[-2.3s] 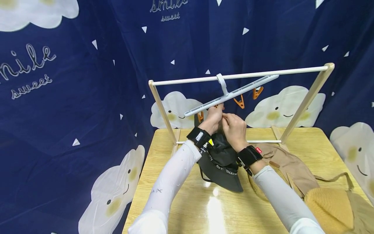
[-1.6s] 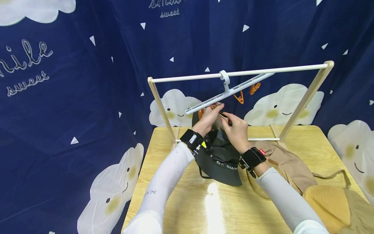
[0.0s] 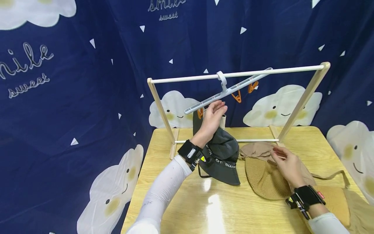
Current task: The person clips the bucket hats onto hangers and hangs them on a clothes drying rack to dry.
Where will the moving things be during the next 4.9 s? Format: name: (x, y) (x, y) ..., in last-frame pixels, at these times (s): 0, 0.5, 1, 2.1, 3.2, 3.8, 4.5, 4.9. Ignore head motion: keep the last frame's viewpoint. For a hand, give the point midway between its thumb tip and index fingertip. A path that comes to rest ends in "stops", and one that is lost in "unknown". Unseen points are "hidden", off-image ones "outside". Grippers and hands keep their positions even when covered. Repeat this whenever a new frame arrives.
pinkish tan hat with straw brim: (271, 170) (271, 170) (272, 166) (273, 167) (270, 163) (272, 161) stops
left hand: (225, 103) (233, 101) (237, 97) (245, 95) (246, 97) (245, 98) (247, 99) (245, 102)
right hand: (273, 149) (299, 162) (303, 165) (298, 166) (294, 167) (292, 162) (286, 152) (284, 153)

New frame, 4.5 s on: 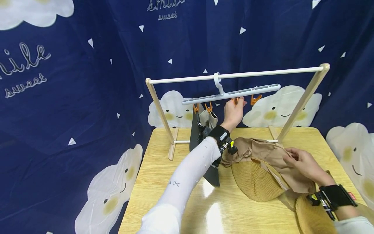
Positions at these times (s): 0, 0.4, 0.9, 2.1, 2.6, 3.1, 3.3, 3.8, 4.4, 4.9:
pinkish tan hat with straw brim: (265, 166) (264, 165) (262, 163) (255, 146) (250, 143) (247, 140) (245, 137) (243, 137) (241, 136) (239, 138)
left hand: (245, 99) (244, 103) (245, 104) (245, 104) (245, 105) (247, 105) (248, 105) (247, 105) (249, 107) (247, 109)
right hand: (284, 153) (283, 154) (281, 150) (271, 140) (263, 133) (256, 130) (253, 127) (251, 123) (249, 119) (249, 116)

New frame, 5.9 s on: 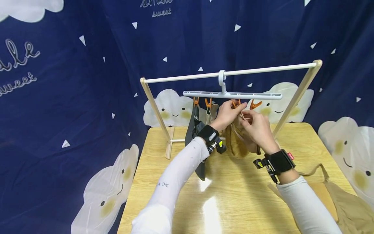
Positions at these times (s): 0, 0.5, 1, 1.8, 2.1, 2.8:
left hand: (245, 106) (241, 105) (239, 103) (246, 105) (251, 105) (261, 101)
right hand: (244, 116) (242, 120) (245, 124) (265, 129) (279, 135) (315, 158)

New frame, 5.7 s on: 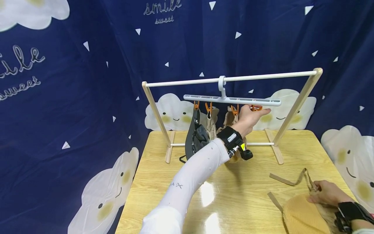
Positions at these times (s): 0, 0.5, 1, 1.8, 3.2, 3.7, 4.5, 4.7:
khaki hat with yellow straw brim: (318, 216) (312, 213) (308, 210) (302, 207) (294, 197) (286, 185) (275, 164) (270, 157)
left hand: (266, 109) (268, 109) (266, 108) (263, 110) (258, 110) stops
right hand: (310, 195) (309, 189) (303, 179) (304, 174) (296, 164) (289, 150) (279, 135) (275, 132)

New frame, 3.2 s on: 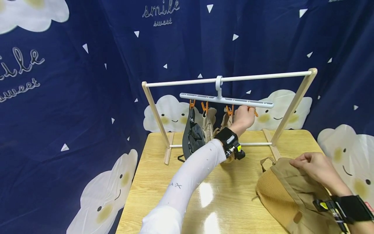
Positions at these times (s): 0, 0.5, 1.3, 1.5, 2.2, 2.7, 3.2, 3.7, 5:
khaki hat with yellow straw brim: (292, 195) (285, 183) (274, 162) (269, 155) (256, 135) (250, 135) (249, 134) (253, 134) (260, 131)
left hand: (256, 110) (254, 110) (254, 112) (254, 112) (254, 113) (253, 114) (255, 114) (258, 112) (232, 124)
right hand: (294, 163) (287, 149) (276, 134) (272, 132) (261, 126) (258, 123) (257, 120) (262, 116) (261, 114)

